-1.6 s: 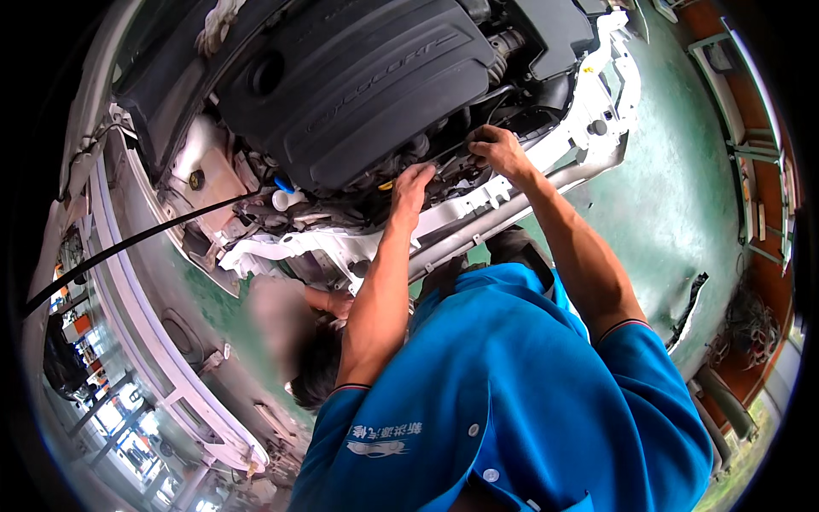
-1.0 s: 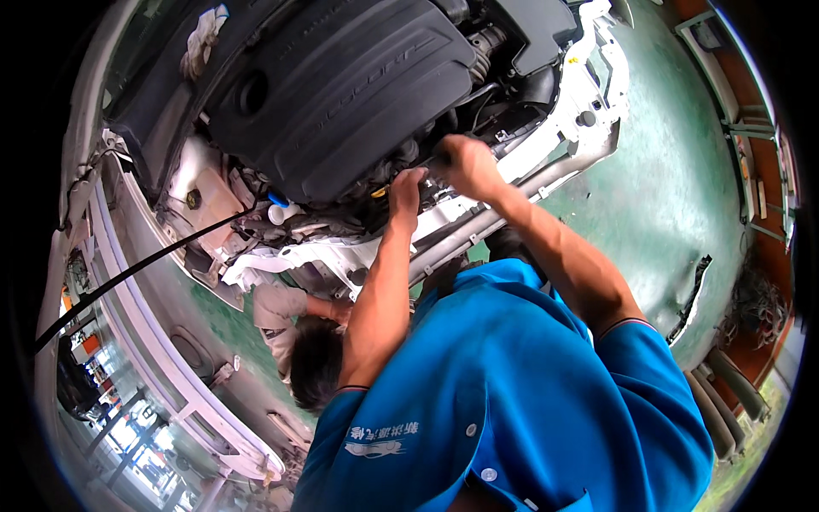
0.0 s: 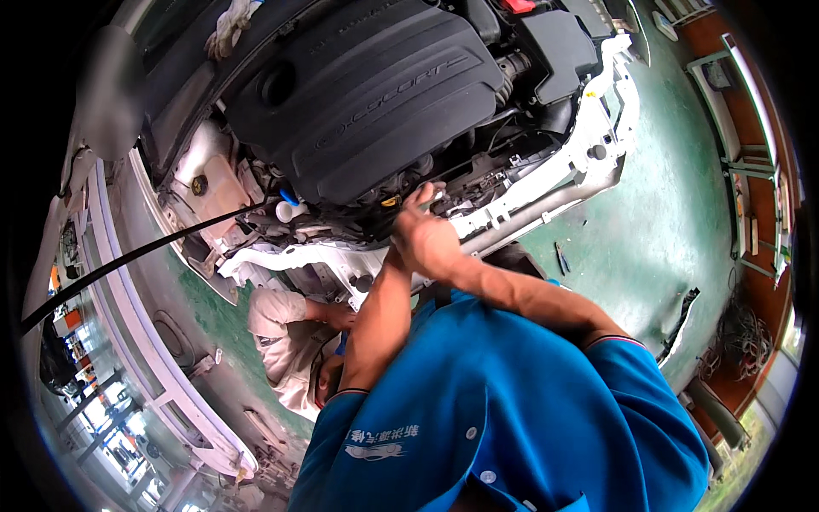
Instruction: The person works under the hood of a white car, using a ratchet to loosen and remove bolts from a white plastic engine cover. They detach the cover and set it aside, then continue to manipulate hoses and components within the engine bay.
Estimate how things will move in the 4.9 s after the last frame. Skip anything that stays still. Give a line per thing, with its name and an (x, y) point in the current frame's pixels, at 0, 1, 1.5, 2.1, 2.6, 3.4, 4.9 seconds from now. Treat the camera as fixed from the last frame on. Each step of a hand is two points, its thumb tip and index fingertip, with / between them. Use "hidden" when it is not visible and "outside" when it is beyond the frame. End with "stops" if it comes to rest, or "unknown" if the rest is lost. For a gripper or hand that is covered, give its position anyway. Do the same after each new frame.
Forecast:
ratchet wrench with black handle: (429, 205) (460, 181) (461, 188) (463, 186) (456, 192) (463, 174) (464, 186)
left hand: (427, 192)/(432, 190) (435, 209)/(437, 194) (440, 217)/(441, 205) (435, 204)/(439, 203) (432, 197)/(439, 199) (434, 192)/(442, 196) (441, 212)/(442, 200)
right hand: (407, 226)/(410, 215) (481, 164)/(471, 166) (489, 171)/(476, 171) (491, 175)/(480, 172) (467, 192)/(453, 178) (466, 173)/(461, 170) (491, 179)/(470, 174)

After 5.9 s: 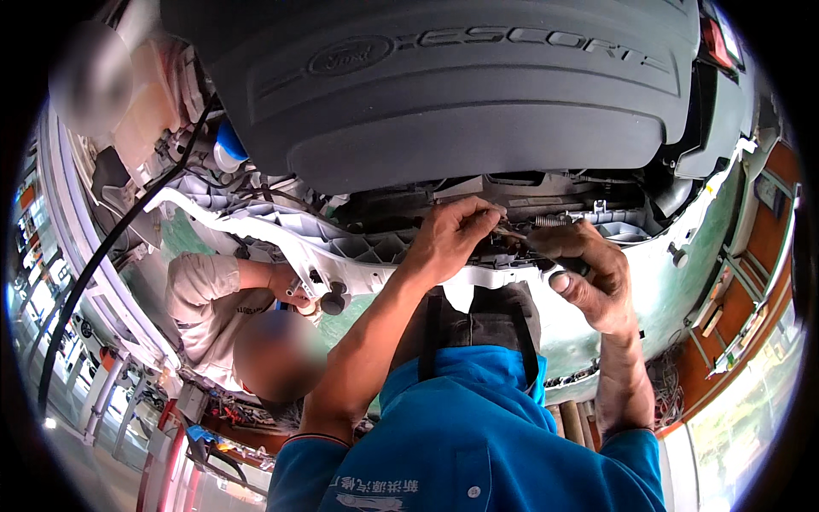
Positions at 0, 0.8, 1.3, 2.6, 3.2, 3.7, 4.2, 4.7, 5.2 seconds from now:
ratchet wrench with black handle: (532, 243) (487, 253) (447, 264) (540, 213) (529, 221) (524, 223) (525, 215) (528, 222) (540, 229)
left hand: (495, 217)/(498, 218) (496, 211)/(506, 212) (499, 206)/(509, 213) (510, 205)/(514, 207) (506, 207)/(510, 211) (500, 204)/(506, 212) (491, 203)/(497, 201) (491, 209)/(491, 204) (497, 230)/(498, 224)
right hand: (547, 287)/(546, 254) (479, 269)/(468, 252) (429, 264)/(425, 247) (577, 223)/(560, 208) (537, 236)/(530, 228) (555, 217)/(541, 203) (568, 200)/(548, 185) (572, 222)/(560, 215) (591, 199)/(575, 188)

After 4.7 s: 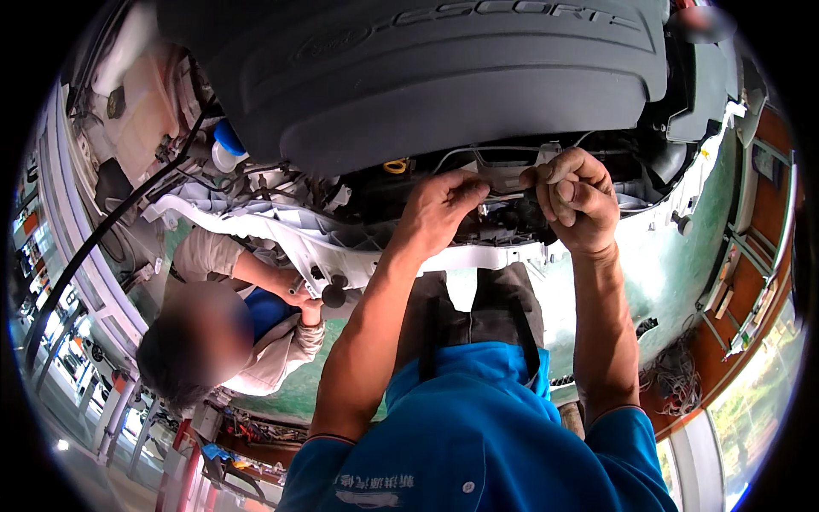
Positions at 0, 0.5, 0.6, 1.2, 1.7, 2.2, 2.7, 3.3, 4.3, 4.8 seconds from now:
ratchet wrench with black handle: (522, 195) (535, 201) (542, 200) (534, 211) (546, 208) (527, 214) (485, 220) (541, 197) (500, 231) (476, 241)
left hand: (484, 188)/(484, 186) (492, 209)/(493, 203) (497, 212)/(497, 204) (491, 215)/(497, 208) (489, 208)/(497, 205) (484, 203)/(490, 203) (474, 193)/(489, 194) (484, 202)/(487, 197) (474, 203)/(487, 201) (480, 196)/(495, 198)
right hand: (564, 184)/(551, 179) (581, 163)/(565, 156) (589, 159)/(572, 152) (594, 197)/(579, 194) (584, 194)/(573, 192) (566, 193)/(551, 192) (475, 234)/(472, 224) (589, 154)/(570, 147) (507, 245)/(505, 222) (457, 246)/(458, 222)

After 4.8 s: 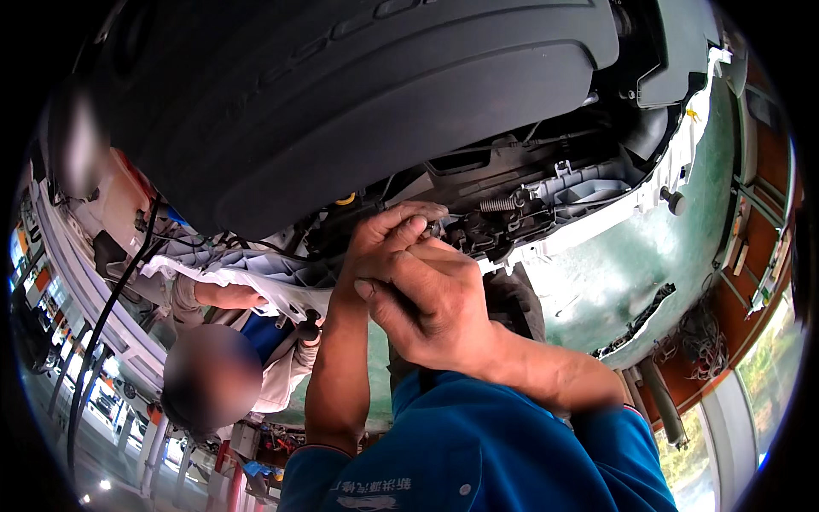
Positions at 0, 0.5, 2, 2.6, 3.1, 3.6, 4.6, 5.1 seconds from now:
ratchet wrench with black handle: (412, 275) (410, 275) (425, 270) (407, 279) (414, 265) (436, 254) (463, 220) (393, 283)
right hand: (378, 292)/(372, 271) (380, 281)/(375, 273) (398, 268)/(388, 250) (377, 284)/(368, 270) (376, 279)/(364, 259) (399, 266)/(394, 252) (482, 207)/(464, 197) (384, 297)/(375, 275)

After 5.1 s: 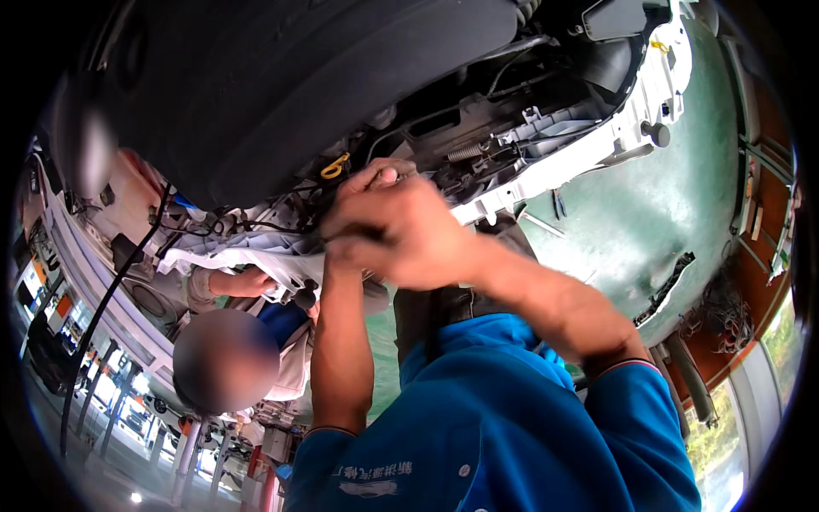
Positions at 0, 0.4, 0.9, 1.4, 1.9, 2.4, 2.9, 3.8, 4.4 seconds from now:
ratchet wrench with black handle: (369, 230) (418, 192) (451, 146) (366, 233) (390, 206) (422, 179) (457, 160) (381, 215) (395, 210)
right hand: (353, 236)/(344, 216) (365, 195)/(355, 182) (457, 121)/(432, 115) (348, 237)/(335, 225) (359, 201)/(354, 187) (392, 171)/(381, 161) (459, 122)/(440, 118) (359, 210)/(351, 196) (375, 203)/(361, 191)

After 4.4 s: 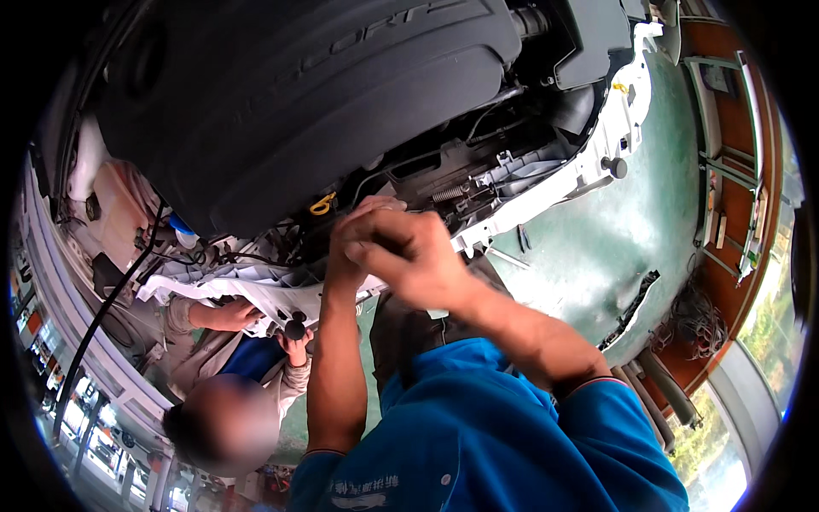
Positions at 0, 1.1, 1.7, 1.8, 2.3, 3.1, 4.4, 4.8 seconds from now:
ratchet wrench with black handle: (388, 243) (412, 217) (411, 203) (426, 197) (428, 193) (420, 237) (400, 247) (390, 252)
left hand: (387, 219)/(402, 213) (390, 215)/(397, 205) (387, 211)/(397, 204) (391, 206)/(402, 195) (391, 211)/(395, 205) (393, 217)/(400, 205) (398, 217)/(406, 207) (403, 221)/(411, 206)
right hand: (375, 235)/(364, 225) (395, 216)/(384, 211) (397, 193)/(383, 195) (447, 148)/(426, 150) (449, 135)/(430, 138) (410, 232)/(395, 225) (373, 250)/(359, 238) (357, 257)/(344, 248)

